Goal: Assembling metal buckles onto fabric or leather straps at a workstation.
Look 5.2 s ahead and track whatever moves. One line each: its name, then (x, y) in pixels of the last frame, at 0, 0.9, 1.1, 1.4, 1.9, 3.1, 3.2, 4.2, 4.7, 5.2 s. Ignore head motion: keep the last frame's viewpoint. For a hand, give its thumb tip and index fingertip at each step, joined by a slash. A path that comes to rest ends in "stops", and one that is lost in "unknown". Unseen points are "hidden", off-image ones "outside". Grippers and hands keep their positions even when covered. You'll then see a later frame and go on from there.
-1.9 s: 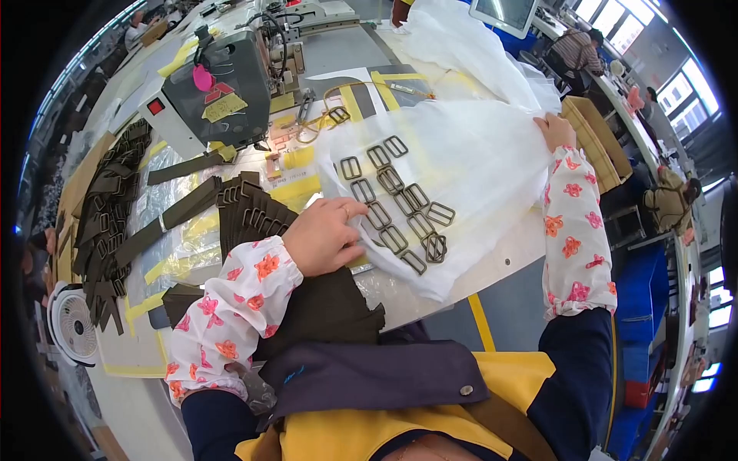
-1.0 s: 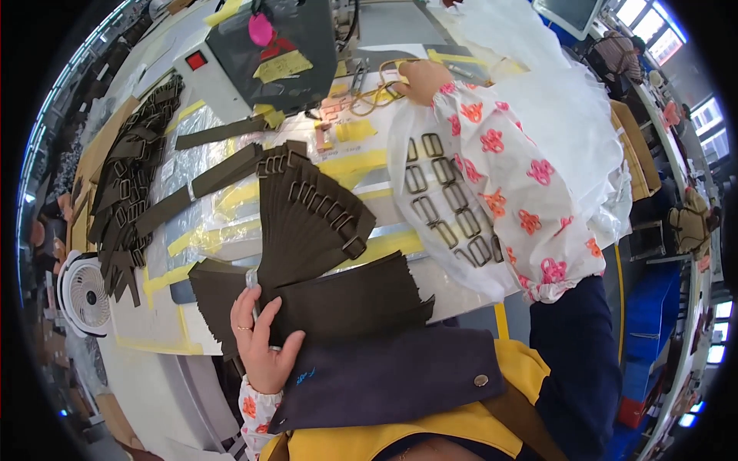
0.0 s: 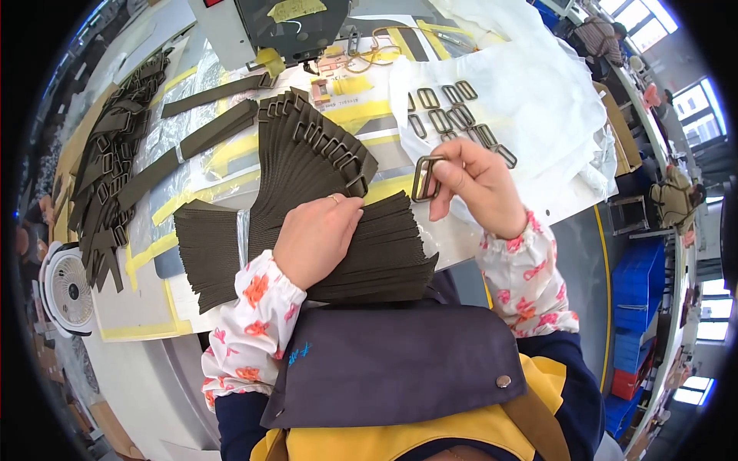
metal slide buckle: (428, 179) (394, 205) (390, 204) (391, 189) (412, 173) (320, 193) (320, 192) (339, 164) (339, 164) hidden
metal slide buckle: (484, 134) (484, 134) (484, 134) (484, 134) (484, 134) (484, 134) (484, 134) (489, 127) (432, 174) (356, 184)
olive webbing strap: (383, 204) (368, 212) (367, 197) (365, 194) (358, 174) (315, 208) (315, 206) (327, 175) hidden hidden
olive webbing strap: hidden hidden hidden hidden hidden hidden hidden (381, 200) (378, 189) (348, 195)
left hand: (354, 216)/(358, 207) (367, 211)/(368, 205) (356, 166)/(351, 164) (359, 175)/(355, 175) (343, 162)/(345, 162) (312, 199)/(302, 195) (314, 197)/(303, 192) (359, 201)/(353, 195) (369, 187)/(366, 178) (340, 177)/(349, 170)
right hand: (440, 166)/(428, 166) (403, 208)/(398, 199) (398, 205)/(397, 196) (397, 187)/(394, 177) (417, 160)/(403, 170) (328, 203)/(333, 197) (328, 203)/(335, 196) (491, 124)/(496, 123) (447, 168)/(425, 159) (364, 173)/(359, 154)

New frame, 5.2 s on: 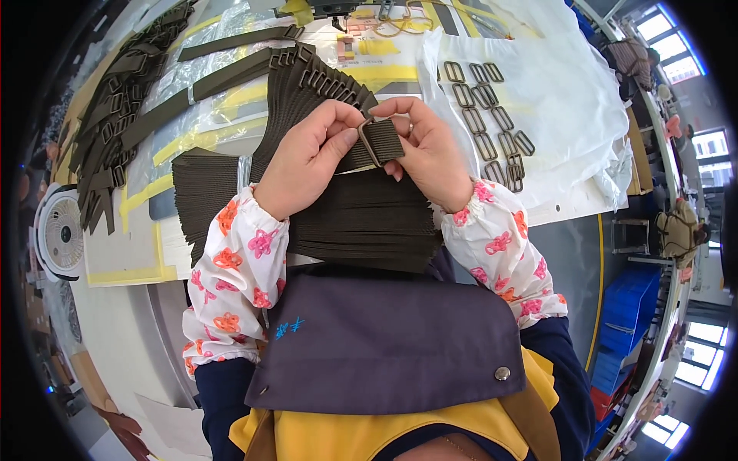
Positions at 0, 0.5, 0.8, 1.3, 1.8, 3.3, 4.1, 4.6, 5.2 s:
metal slide buckle: (370, 142) (335, 131) (328, 149) (356, 122) (362, 125) hidden hidden hidden hidden
metal slide buckle: (524, 143) (524, 143) (524, 143) (524, 142) (524, 141) (372, 134) (338, 144) (366, 128) (366, 127)
olive webbing strap: (361, 150) (338, 152) (321, 167) (352, 123) (350, 127) hidden hidden hidden hidden
olive webbing strap: hidden hidden hidden hidden (395, 167) (358, 142) (332, 165) (360, 130) (353, 134)
left hand: (355, 130)/(366, 124) (329, 152)/(325, 145) (318, 156)/(314, 137) (349, 130)/(350, 114) (384, 164)/(378, 162) (348, 123)/(355, 116) (330, 152)/(324, 146) (359, 143)/(360, 126) (380, 169)/(376, 169)
right hand: (380, 130)/(378, 111) (343, 140)/(344, 133) (333, 154)/(339, 149) (464, 96)/(468, 85) (526, 141)/(531, 133) (376, 129)/(367, 131) (343, 149)/(351, 145) (471, 106)/(476, 99) (519, 166)/(524, 162)

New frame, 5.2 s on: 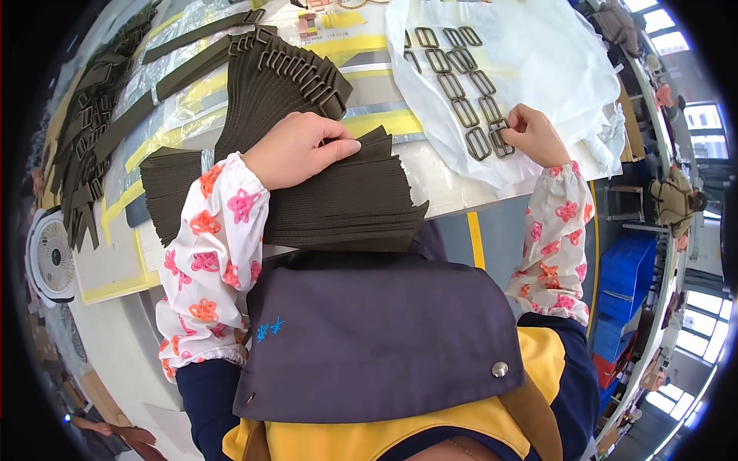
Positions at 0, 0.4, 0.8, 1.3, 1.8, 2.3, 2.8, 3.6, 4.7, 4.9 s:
metal slide buckle: (502, 136) (493, 128) (492, 126) (460, 94) (404, 102) (381, 130) (321, 137) (321, 129) (327, 98) (327, 98)
metal slide buckle: (490, 109) (490, 109) (490, 109) (490, 109) (490, 109) (490, 109) (490, 109) (490, 109) (496, 103) (499, 91)
olive webbing strap: (363, 141) (367, 129) (358, 117) (340, 115) (343, 116) (345, 126) (335, 126) (309, 131) (314, 106) hidden
left hand: (351, 144)/(348, 144) (354, 127)/(354, 121) (342, 117)/(343, 107) (322, 117)/(327, 105) (323, 115)/(332, 102) (328, 120)/(340, 112) (317, 129)/(315, 118) (304, 128)/(299, 118) (354, 146)/(341, 149) (350, 138)/(341, 142)
right hand: (504, 133)/(510, 129) (506, 92)/(511, 92) (498, 127)/(503, 117) (485, 99)/(473, 88) (402, 120)/(396, 90) (391, 113)/(379, 106) (327, 109)/(319, 107) (328, 124)/(333, 115) (498, 109)/(506, 107) (501, 94)/(506, 96)

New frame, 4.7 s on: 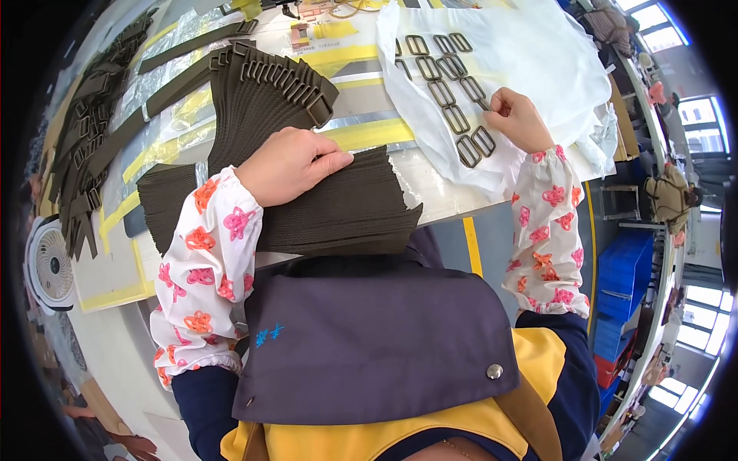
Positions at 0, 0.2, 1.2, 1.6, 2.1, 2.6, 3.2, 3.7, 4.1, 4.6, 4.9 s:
metal slide buckle: (485, 107) (488, 95) (332, 112) (322, 97) (304, 132) (309, 153) (293, 136) (304, 152) (301, 161) (299, 141) (316, 115)
olive webbing strap: (362, 156) (355, 148) (337, 143) (332, 146) (291, 136) (324, 143) (297, 159) (310, 136) (319, 145) (309, 127) (308, 120)
left hand: (345, 156)/(333, 159) (341, 148)/(332, 152) (317, 116)/(321, 122) (307, 111)/(309, 123) (267, 96)/(281, 114) (296, 119)/(297, 118) (285, 155)/(279, 146) (299, 158)/(299, 143) (299, 160)/(299, 150) (297, 137)/(296, 130) (317, 136)/(324, 103)
right hand: (488, 114)/(496, 111) (490, 99)/(495, 100) (351, 111)/(341, 101) (339, 98)/(343, 79) (314, 126)/(305, 113) (314, 140)/(310, 131) (296, 140)/(302, 141) (316, 131)/(316, 117) (344, 110)/(333, 108) (416, 95)/(415, 79) (486, 147)/(493, 137)

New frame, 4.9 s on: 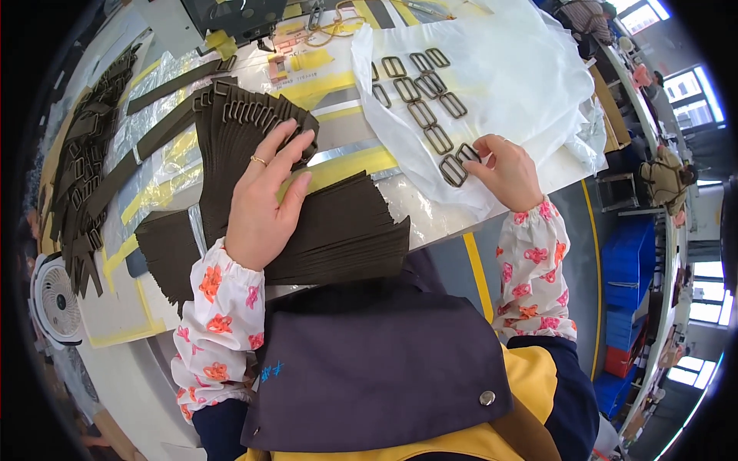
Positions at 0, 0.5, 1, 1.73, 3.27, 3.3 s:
metal slide buckle: (469, 156) (467, 131) (334, 147) (291, 169) (283, 138) (283, 138)
olive webbing strap: hidden (343, 183) (306, 165) (304, 183) (272, 145) (273, 145)
left hand: (305, 172)/(307, 139) (330, 189)/(320, 189) (287, 168)/(290, 157) (296, 199)/(291, 183) (254, 149)/(273, 108) (253, 145)/(273, 106)
right hand: (474, 162)/(481, 151) (472, 127)/(470, 122) (345, 139)/(332, 135) (305, 169)/(299, 153) (459, 102)/(462, 96) (461, 100)/(464, 95)

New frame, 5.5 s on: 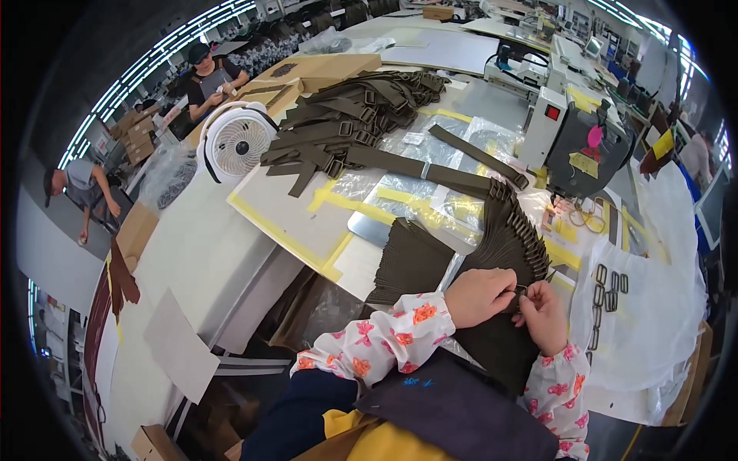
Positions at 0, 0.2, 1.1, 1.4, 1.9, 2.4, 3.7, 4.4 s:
metal slide buckle: (520, 290) (521, 297) (542, 296) (542, 296) hidden hidden hidden hidden
metal slide buckle: hidden hidden (574, 370) (602, 352) (562, 324) (543, 308) (490, 302) (521, 304)
olive webbing strap: (513, 303) (514, 309) (535, 294) (535, 294) hidden hidden hidden hidden
olive webbing strap: hidden hidden (563, 341) (555, 328) (563, 310) (558, 311) (529, 310) (551, 299)
left hand: (510, 294)/(506, 287) (515, 297)/(511, 291) (526, 328)/(525, 324) (526, 321)/(524, 315) (528, 297)/(528, 294) (530, 300)/(533, 296) (505, 304)/(508, 287) outside
right hand: (520, 297)/(525, 299) (520, 303)/(524, 303) (583, 369)/(594, 365) (607, 359)/(611, 355) (581, 338)/(580, 322) (571, 309)/(572, 295) (516, 308)/(521, 306) (592, 344)/(601, 338)

